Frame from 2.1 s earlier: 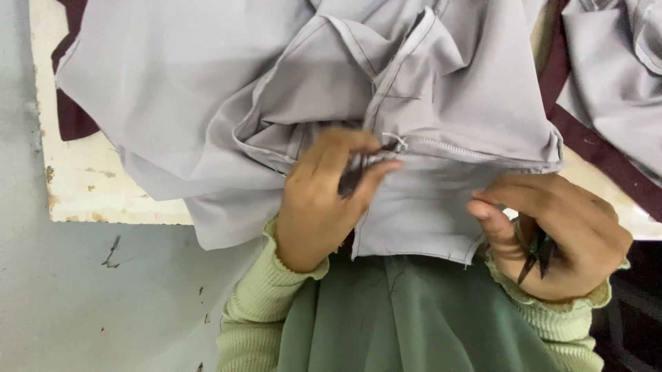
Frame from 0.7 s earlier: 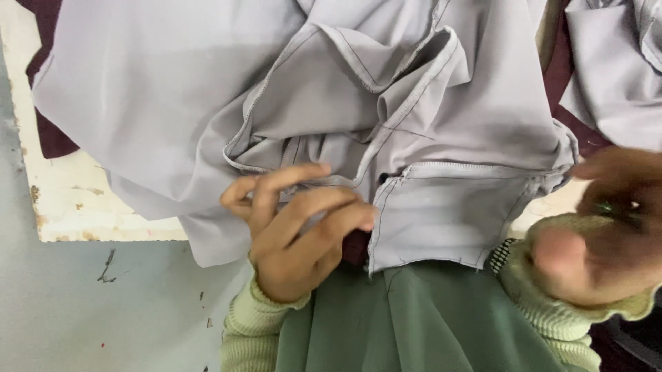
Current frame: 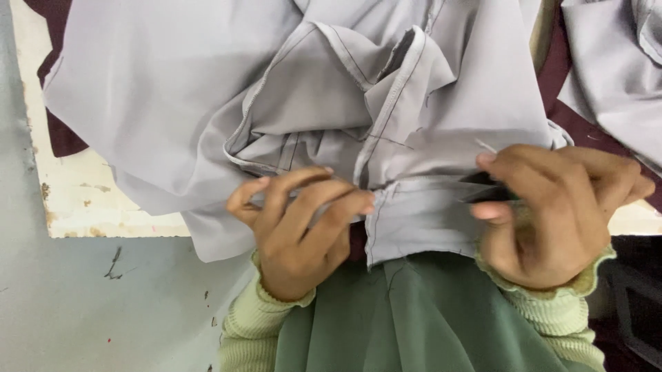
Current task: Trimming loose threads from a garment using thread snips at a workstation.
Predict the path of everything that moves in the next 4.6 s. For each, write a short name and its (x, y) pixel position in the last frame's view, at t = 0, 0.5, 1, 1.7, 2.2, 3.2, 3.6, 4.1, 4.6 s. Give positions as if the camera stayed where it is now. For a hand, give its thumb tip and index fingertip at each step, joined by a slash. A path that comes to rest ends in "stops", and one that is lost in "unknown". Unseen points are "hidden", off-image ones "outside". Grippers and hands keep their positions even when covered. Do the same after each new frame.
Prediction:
maroon and light grey garment: (310, 114) (315, 108) (342, 92) (383, 110) (372, 108) (366, 97) (342, 133) (320, 132) (314, 126)
green and black thread snips: (494, 189) (478, 201) outside (649, 320) (633, 304) (608, 270) (601, 262) (523, 254) (577, 274)
left hand: (363, 185)/(371, 197) (394, 197)/(395, 194) (417, 190)/(380, 155) (541, 209)/(528, 201) (535, 224)/(530, 217) (338, 84)/(314, 55) (403, 232)/(422, 238) (440, 229)/(435, 217) (437, 233)/(473, 245)
right hand: (488, 200)/(486, 161) (432, 224)/(436, 190) (608, 196)/(651, 158) (581, 239)/(592, 239) (584, 256)/(589, 253) outside (559, 253)/(538, 225) (463, 252)/(479, 210) (493, 248)/(509, 233)

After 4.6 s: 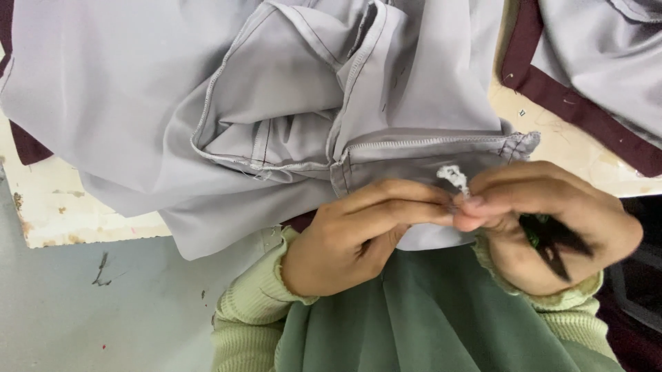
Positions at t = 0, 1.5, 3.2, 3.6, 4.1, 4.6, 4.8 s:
maroon and light grey garment: (274, 109) (276, 107) (329, 43) (318, 53) (287, 64) (246, 87) (235, 91)
green and black thread snips: (548, 238) hidden hidden (422, 150) (405, 182) (358, 223) (354, 218)
left hand: (408, 209)/(443, 218) (319, 171)/(320, 157) (124, 155)/(94, 116) (335, 144)/(346, 119) (325, 156)/(315, 157) (287, 191)/(310, 181) (293, 207)/(306, 184)
right hand: (466, 219)/(479, 202) (520, 151)/(531, 145) unknown

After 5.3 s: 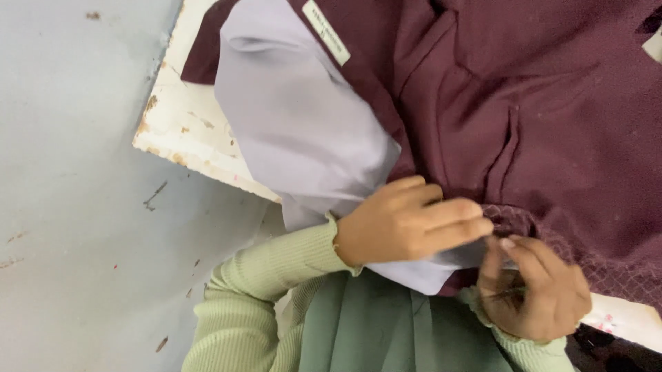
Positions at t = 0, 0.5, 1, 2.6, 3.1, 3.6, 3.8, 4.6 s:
maroon and light grey garment: (434, 129) (589, 144) (595, 193) (561, 148) (603, 136) (609, 180) (657, 201) (637, 181)
green and black thread snips: (512, 292) outside outside (621, 297) (660, 283) outside (641, 313) outside
left hand: (473, 221)/(487, 227) (559, 279)/(551, 266) (289, 181)/(309, 157) (370, 140)/(362, 133) unknown
right hand: (497, 245)/(515, 240) (547, 283)/(539, 273) outside (581, 283)/(578, 269) (604, 296)/(592, 262) outside (603, 327)/(615, 256) outside

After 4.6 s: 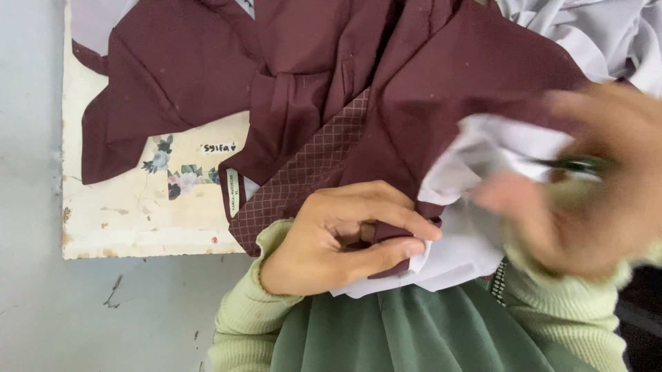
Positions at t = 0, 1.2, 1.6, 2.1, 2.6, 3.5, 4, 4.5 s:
maroon and light grey garment: (367, 129) (351, 126) (371, 118) (368, 130) (353, 134) (350, 139) (349, 143) (372, 131)
green and black thread snips: (579, 165) (541, 263) (479, 220) (481, 206) (552, 288) (546, 281) (603, 223) (561, 216)
left hand: (420, 250)/(433, 232) (395, 240)/(398, 181) (381, 221)/(372, 164) (407, 250)/(431, 247) (411, 256)/(434, 208) (415, 260)/(436, 213) (415, 267)/(445, 194) (343, 190)/(358, 209)
right hand: (476, 180)/(557, 102) (509, 297)/(524, 207) (422, 251)/(446, 196) (436, 189)/(416, 200) (439, 263)/(448, 253) (421, 273)/(441, 242) (564, 234)/(549, 225) (498, 181)/(519, 213)

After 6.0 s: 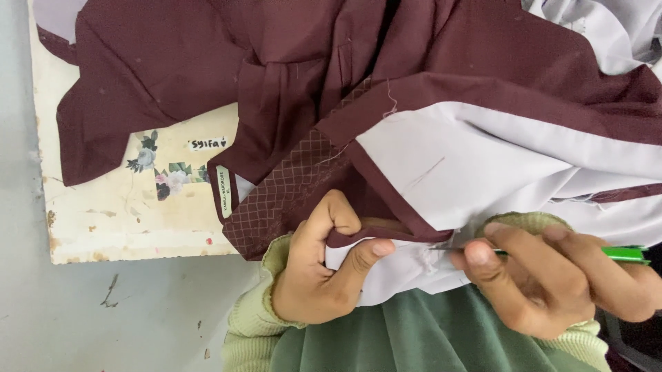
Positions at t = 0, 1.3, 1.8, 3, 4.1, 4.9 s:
maroon and light grey garment: (383, 129) (390, 129) (393, 129) (409, 136) (360, 144) (372, 143)
green and black thread snips: (538, 251) (548, 244) (568, 252) (606, 261) (527, 252) (489, 289)
left hand: (385, 240)/(341, 245) (390, 249)/(352, 257) (395, 250)/(356, 256) (345, 211)/(320, 215) (360, 240)/(337, 225) (405, 274)/(400, 256)
right hand: (459, 266)/(475, 249) (488, 271)/(498, 245) (534, 289)/(521, 266) (586, 244)/(577, 235) (469, 250)/(452, 208) (438, 268)/(413, 260)

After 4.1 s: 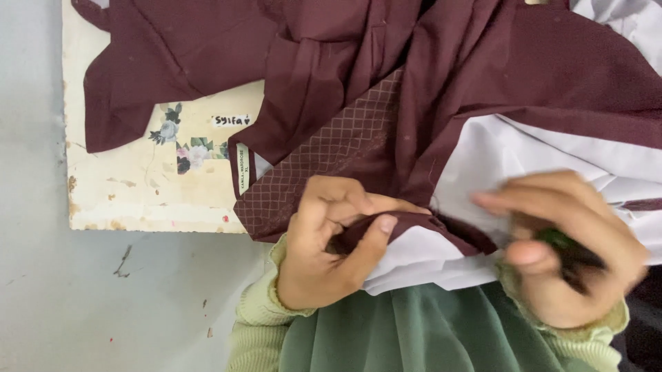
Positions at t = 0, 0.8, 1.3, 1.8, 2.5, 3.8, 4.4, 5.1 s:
maroon and light grey garment: (398, 124) (409, 125) (415, 119) (409, 115) (412, 118) (401, 137) (394, 139) (396, 139)
green and black thread snips: (564, 251) (521, 284) (564, 234) (558, 267) (492, 203) (476, 238) (527, 217) (567, 200)
left hand: (388, 223)/(366, 206) (431, 263)/(427, 244) (445, 249)/(434, 240) (439, 245)/(411, 251) (429, 224)/(459, 219) (429, 223)/(418, 193) (365, 192)/(358, 196) (331, 189)/(337, 192)
right hand: (501, 244)/(483, 201) (468, 259)/(440, 249) (517, 236)/(500, 255) (521, 242)/(495, 239) (496, 226)/(483, 172) (432, 225)/(442, 215) (512, 245)/(532, 201) (552, 194)/(529, 179)

